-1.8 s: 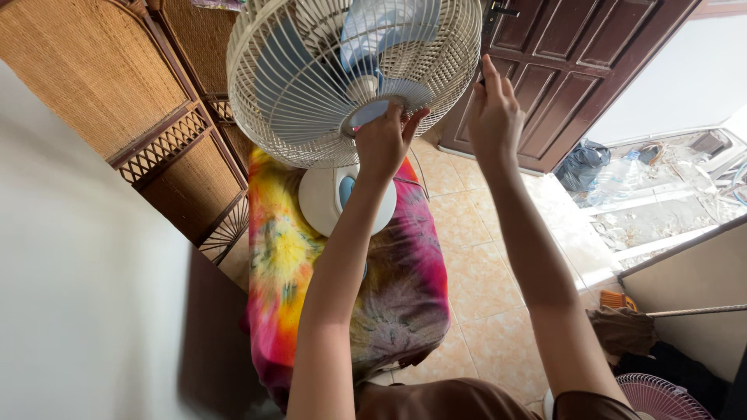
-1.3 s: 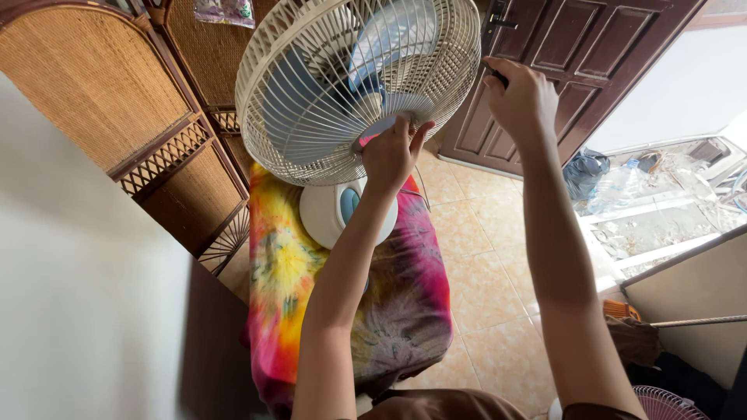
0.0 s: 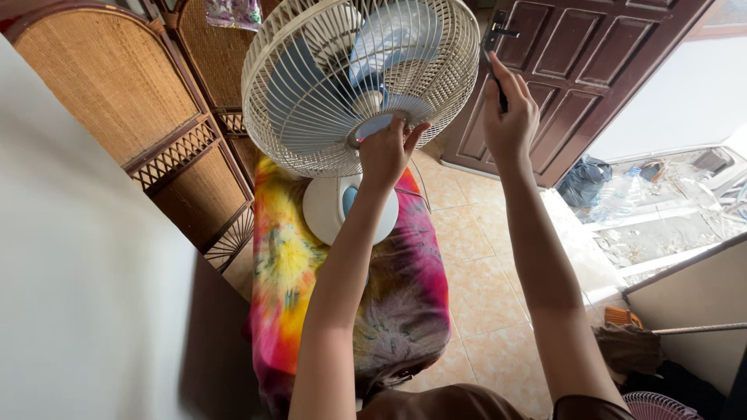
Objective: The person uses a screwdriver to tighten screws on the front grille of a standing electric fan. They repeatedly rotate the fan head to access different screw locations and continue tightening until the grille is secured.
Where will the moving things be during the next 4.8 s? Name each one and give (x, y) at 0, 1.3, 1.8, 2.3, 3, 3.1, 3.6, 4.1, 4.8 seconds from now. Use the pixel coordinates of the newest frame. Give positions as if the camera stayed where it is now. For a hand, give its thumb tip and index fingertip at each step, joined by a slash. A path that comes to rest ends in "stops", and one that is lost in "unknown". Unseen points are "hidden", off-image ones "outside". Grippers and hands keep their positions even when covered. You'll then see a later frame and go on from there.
black-handled screwdriver: (496, 81) (499, 46) (492, 53) (526, 67) (486, 61) (488, 56) (487, 55) (510, 70) (479, 85)
right hand: (495, 85)/(497, 59) (505, 47)/(504, 48) (509, 55)/(520, 53) (519, 65)/(513, 53) (488, 63)/(495, 71) (488, 56)/(496, 63) (497, 49)/(498, 53) (499, 67)/(499, 63) (477, 83)/(482, 81)

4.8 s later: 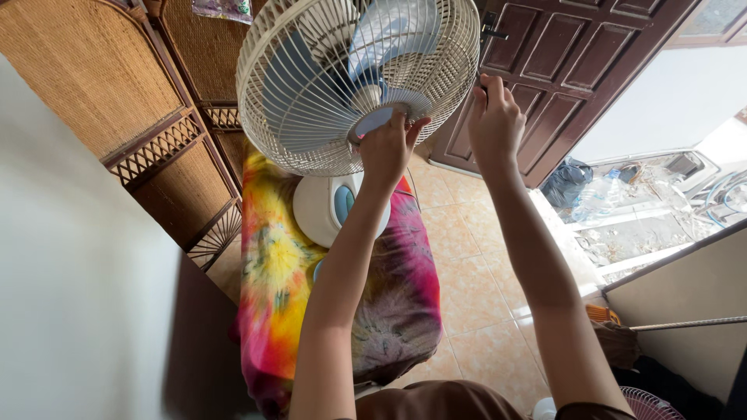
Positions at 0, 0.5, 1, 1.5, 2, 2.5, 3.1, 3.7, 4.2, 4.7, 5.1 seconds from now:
black-handled screwdriver: (482, 86) (484, 62) (490, 49) (514, 82) (489, 103) (472, 84) (497, 92) (478, 124) (460, 118) (463, 105) (465, 118)
right hand: (481, 84)/(485, 82) (485, 57)/(495, 71) (484, 60)/(499, 57) (504, 84)/(502, 83) (483, 102)/(484, 99) (471, 89)/(477, 85) (487, 88)/(487, 82) (474, 122)/(474, 117) (460, 115)/(465, 115) (458, 101)/(459, 102) (456, 107)/(454, 111)

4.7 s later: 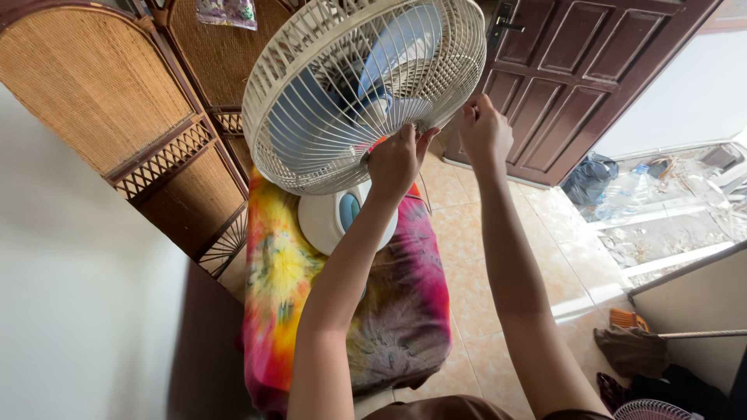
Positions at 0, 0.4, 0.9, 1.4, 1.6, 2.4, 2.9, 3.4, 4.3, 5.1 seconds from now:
black-handled screwdriver: (474, 108) (476, 122) (465, 137) (459, 149) (453, 145) (446, 140) (445, 163) (416, 243) (415, 248) (389, 255)
left hand: (436, 131)/(411, 140) (439, 131)/(411, 139) (437, 134)/(409, 133) (424, 141)/(399, 133) (426, 148)/(399, 136) (425, 150)/(402, 140) (424, 151)/(400, 142) (410, 214)/(409, 209) (406, 247)/(410, 245) (379, 236)/(371, 255)
right hand: (469, 104)/(470, 106) (467, 111)/(465, 114) (469, 126)/(460, 128) (454, 142)/(454, 145) (449, 140)/(452, 142) (449, 134)/(444, 138) (446, 168)/(435, 168) (423, 233)/(411, 222) (423, 236)/(413, 234) (408, 250)/(405, 245)

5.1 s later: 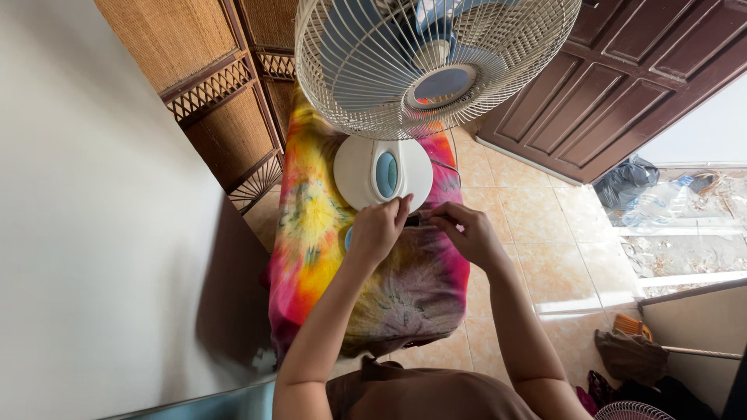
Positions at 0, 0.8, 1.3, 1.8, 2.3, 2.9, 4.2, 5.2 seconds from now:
black-handled screwdriver: (416, 220) (409, 213) (398, 192) (348, 174) (353, 162) (358, 161) (357, 161) (339, 174)
left hand: (410, 199)/(397, 217) (406, 194)/(392, 216) (372, 182)/(387, 198) (327, 106)/(288, 29) (357, 126)/(323, 52) (358, 127)/(319, 57) (360, 123)/(316, 63) (360, 127)/(318, 67)
right hand: (436, 219)/(434, 214) (421, 212)/(418, 209) (395, 194)/(387, 185) (352, 182)/(350, 173) (353, 168)/(355, 152) (355, 165)/(353, 152) (347, 164)/(354, 152) (337, 173)/(337, 165)

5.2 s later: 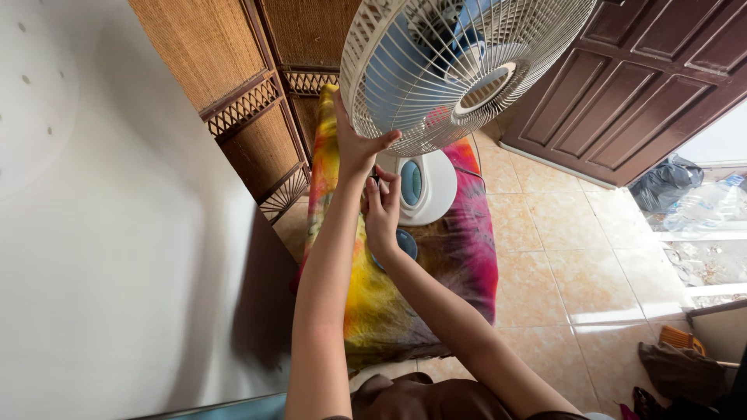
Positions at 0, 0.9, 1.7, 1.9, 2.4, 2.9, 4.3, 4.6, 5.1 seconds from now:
white electric fan with blue blades: (458, 63) (455, 56) stops
black-handled screwdriver: (379, 182) (429, 232) (425, 240) hidden hidden hidden (426, 159) stops
left hand: (401, 135)/(355, 82) (359, 182)/(359, 165) (458, 221)/(440, 194) (442, 210)/(422, 188) (486, 232)/(485, 201) (436, 192)/(426, 164) (414, 146)/(402, 118) (416, 147)/(406, 121) (416, 152)/(406, 131)
right hand: (374, 182)/(374, 174) (429, 234)/(431, 224) (458, 207)/(439, 196) (448, 216)/(431, 201) (424, 191)/(423, 163) (415, 229)/(399, 213) (433, 164)/(434, 165) (428, 164)/(427, 172) (425, 161)/(430, 164)

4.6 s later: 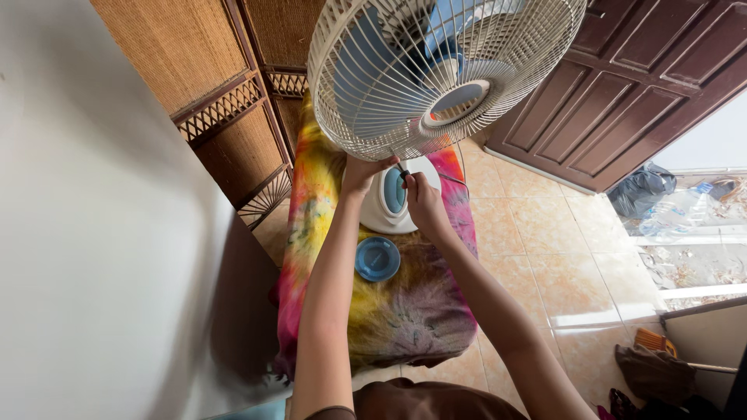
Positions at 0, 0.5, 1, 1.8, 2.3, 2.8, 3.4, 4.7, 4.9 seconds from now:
right hand: (409, 178)/(408, 185) (406, 173)/(412, 176) (400, 176)/(403, 183) (407, 170)/(417, 182) (399, 178)/(401, 184) (392, 176)/(399, 175) (403, 170)/(408, 173) (408, 163)/(421, 172) (404, 165)/(418, 173)

